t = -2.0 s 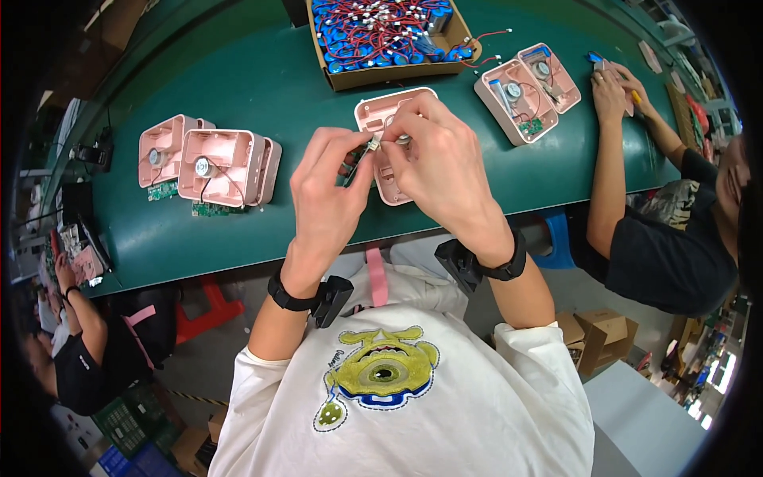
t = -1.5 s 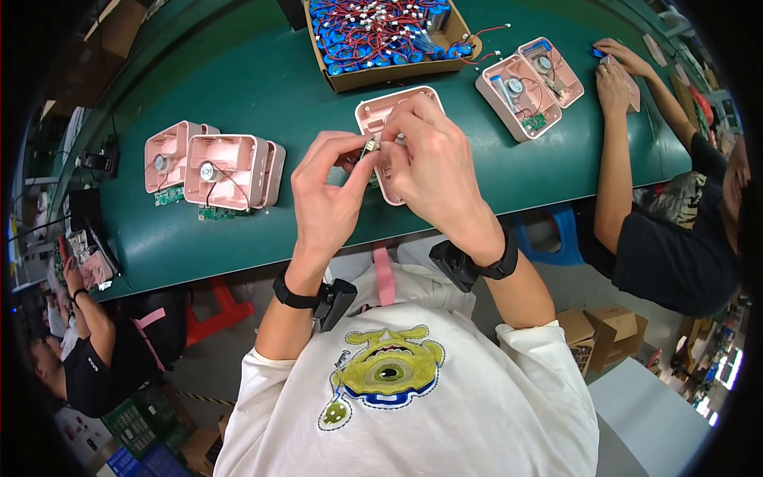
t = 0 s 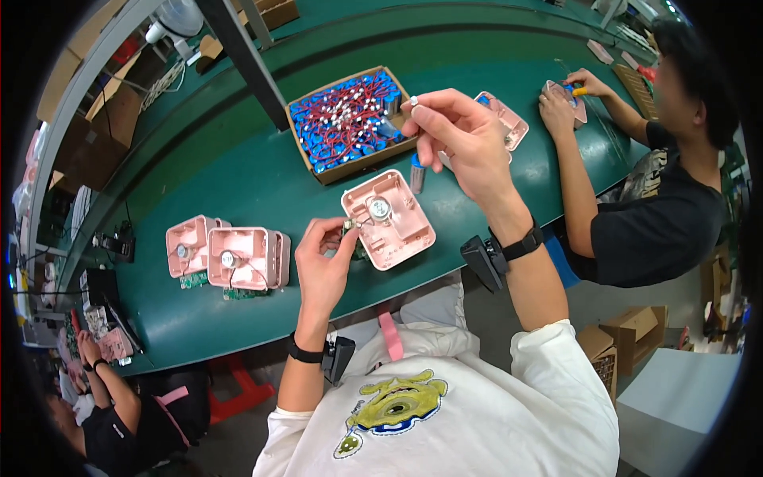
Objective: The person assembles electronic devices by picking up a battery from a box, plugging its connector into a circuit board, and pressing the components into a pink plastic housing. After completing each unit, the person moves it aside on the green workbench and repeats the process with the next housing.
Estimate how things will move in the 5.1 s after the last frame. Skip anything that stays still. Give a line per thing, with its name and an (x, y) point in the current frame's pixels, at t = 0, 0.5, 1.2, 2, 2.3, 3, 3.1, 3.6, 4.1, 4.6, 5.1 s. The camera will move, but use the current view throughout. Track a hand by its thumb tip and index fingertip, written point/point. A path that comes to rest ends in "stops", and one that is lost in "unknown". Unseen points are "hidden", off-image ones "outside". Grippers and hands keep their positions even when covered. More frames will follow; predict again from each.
pink plastic housing with speaker: (387, 218) (387, 218) (387, 218) (387, 218) (387, 218) (387, 218) (387, 218) (387, 217) (449, 187) (449, 182) (470, 155)
green circuit board: (354, 238) (357, 238) (359, 238) (360, 236) (359, 235) (357, 243) (368, 242) (388, 240) (454, 216) (453, 206) (472, 175)
blue battery with wire lead: (417, 173) (376, 178) (371, 185) (366, 194) (366, 193) (372, 195) (372, 195) (372, 195) (435, 170) (433, 169) (453, 142)
left hand: (355, 233)/(348, 224) (359, 231)/(348, 222) (363, 233)/(351, 221) (359, 228)/(353, 220) (361, 228)/(353, 220) (351, 220)/(346, 218) (359, 218)/(357, 220) (375, 231)/(382, 238) (348, 275)/(349, 260) (368, 252)/(355, 242) (385, 233)/(371, 232)
right hand: (424, 111)/(407, 106) (365, 143)/(357, 141) (360, 164)/(358, 161) (370, 220)/(371, 214) (372, 217)/(377, 216) (391, 230)/(391, 174) (395, 263)/(398, 192) (390, 259)/(404, 190) (445, 221)/(467, 163) (449, 209)/(465, 163) (405, 186)/(409, 164)

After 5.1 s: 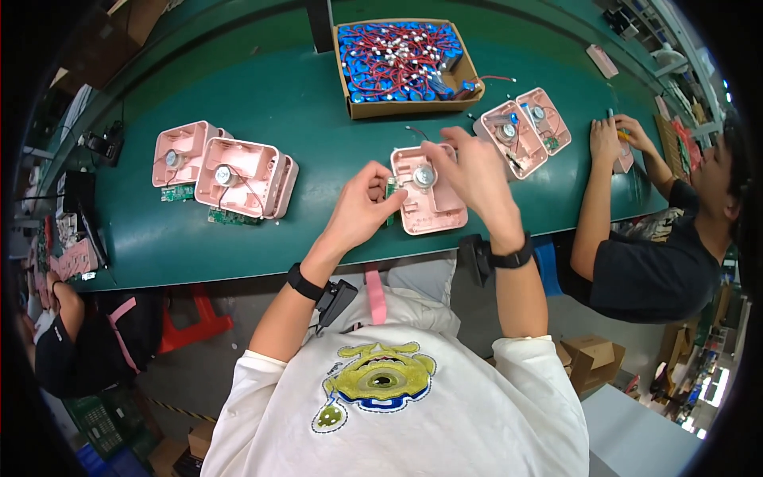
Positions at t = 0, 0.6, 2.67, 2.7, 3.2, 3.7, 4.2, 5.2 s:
green circuit board: (391, 197) (393, 189) (396, 182) (395, 182) (399, 185) (398, 185) (398, 189) (387, 193)
right hand: (443, 149)/(453, 128) (446, 147)/(438, 143) (414, 177)/(410, 161) (414, 178)/(411, 162) (416, 179)/(424, 161) (416, 180)/(423, 158) (414, 182)/(423, 164) (470, 94)/(474, 94)

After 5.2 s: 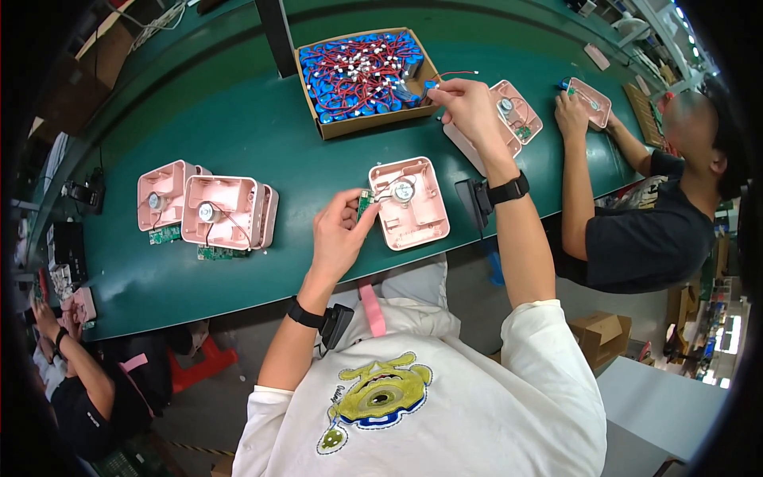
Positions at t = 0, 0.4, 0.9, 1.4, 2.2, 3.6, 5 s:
pink plastic housing with speaker: (408, 203) (408, 203) (408, 203) (408, 203) (408, 203) (408, 202) (470, 132)
green circuit board: (365, 205) (361, 209) (360, 204) (368, 205) (373, 201) (396, 225) (475, 152)
blue battery with wire lead: (427, 93) (421, 93) (426, 157) (402, 171) (402, 157) (449, 117) (449, 117)
left hand: (373, 208)/(363, 197) (367, 212)/(359, 199) (368, 207)/(358, 197) (377, 208)/(369, 197) (380, 204)/(372, 197) (398, 222)/(394, 219) (199, 238)/(204, 230)
right hand: (431, 92)/(435, 92) (438, 61)/(426, 57) (441, 102)/(421, 90) (417, 121)/(411, 118) (394, 190)/(395, 186) (390, 244)/(413, 184) (336, 230)/(324, 178)

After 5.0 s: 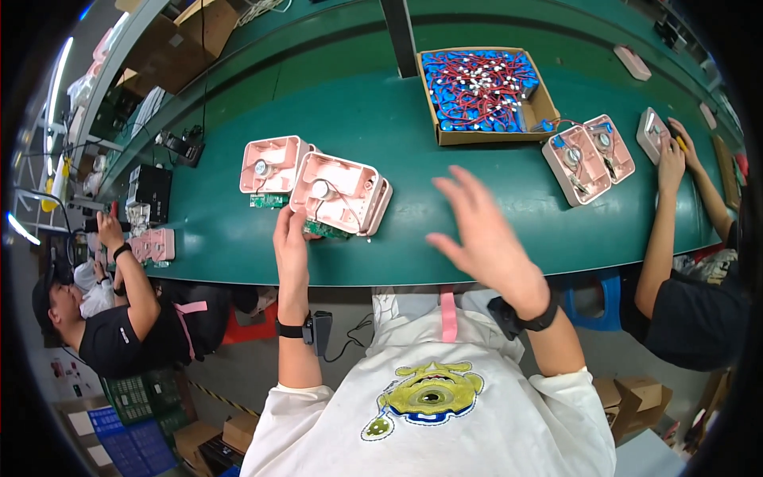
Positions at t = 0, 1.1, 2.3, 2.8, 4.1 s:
pink plastic housing with speaker: (335, 192) (442, 199) stops
pink plastic housing with speaker: (354, 203) (452, 211) stops
green circuit board: (322, 229) (402, 214) (411, 217) (412, 220) (406, 221)
left hand: (302, 209)/(308, 203) (405, 211)/(396, 196) (414, 213)/(405, 201) (414, 219)/(406, 204) (410, 220)/(401, 205)
right hand: (441, 233)/(440, 182) (462, 164)/(452, 161) (427, 200)/(433, 200) (429, 206)/(433, 205) (572, 118)/(579, 133)

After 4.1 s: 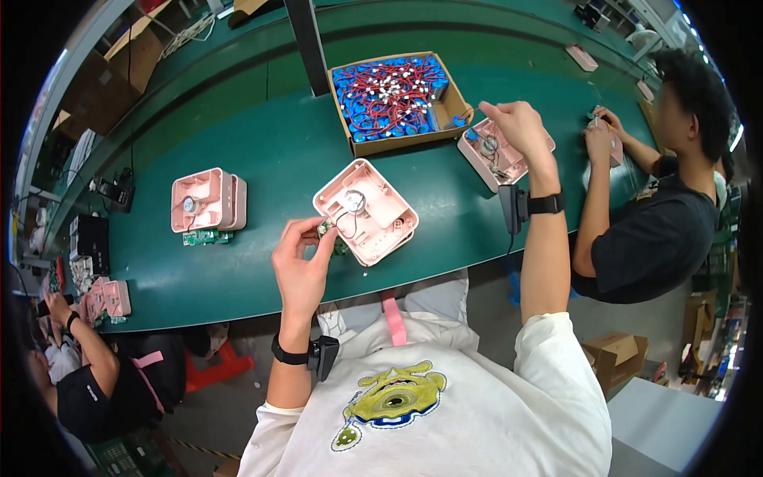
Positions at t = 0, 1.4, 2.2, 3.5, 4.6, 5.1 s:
green circuit board: (331, 236) (329, 234) (324, 229) (327, 231) (358, 240) (353, 253)
blue battery with wire lead: (457, 123) (384, 202) hidden hidden (353, 202) (343, 199)
left hand: (334, 235)/(324, 222) (340, 224)/(331, 211) (338, 224)/(329, 212) (342, 224)/(334, 213) (379, 264)/(346, 220) (376, 260)/(345, 223)
right hand: (485, 108)/(493, 121) (382, 155)/(379, 162) (349, 216)/(352, 210) (348, 213)/(350, 212) (361, 206)/(348, 187) (350, 208)/(342, 192)

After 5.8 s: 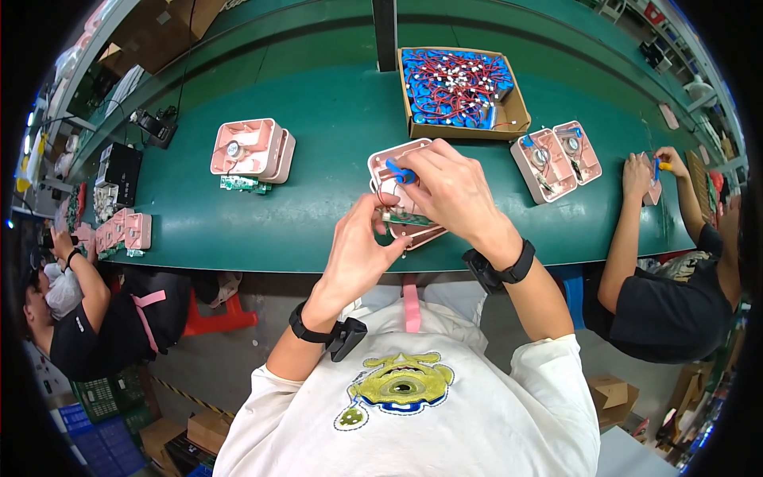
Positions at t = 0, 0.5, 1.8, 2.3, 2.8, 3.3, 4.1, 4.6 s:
pink plastic housing with speaker: (409, 188) (404, 187) (511, 176) (538, 159) stops
green circuit board: (408, 218) (402, 220) hidden hidden (551, 187) stops
green circuit board: hidden (384, 216) (384, 216) (393, 212) (392, 208) (404, 198) (403, 205) (402, 218)
blue battery with wire lead: (401, 173) (387, 196) (502, 193) (534, 168) stops
left hand: (405, 239)/(393, 209) (409, 240)/(411, 222) (383, 208)/(367, 190) (396, 208)/(373, 185) (402, 201)/(391, 188) (411, 203)/(400, 187) (408, 211)/(402, 198) (412, 215)/(406, 204)
right hand: (412, 182)/(406, 165) (412, 207)/(392, 189) (504, 200)/(526, 168) (535, 171)/(551, 147) (426, 241)/(421, 234) (444, 188)/(439, 189) (424, 196)/(430, 194) (421, 202)/(427, 201)

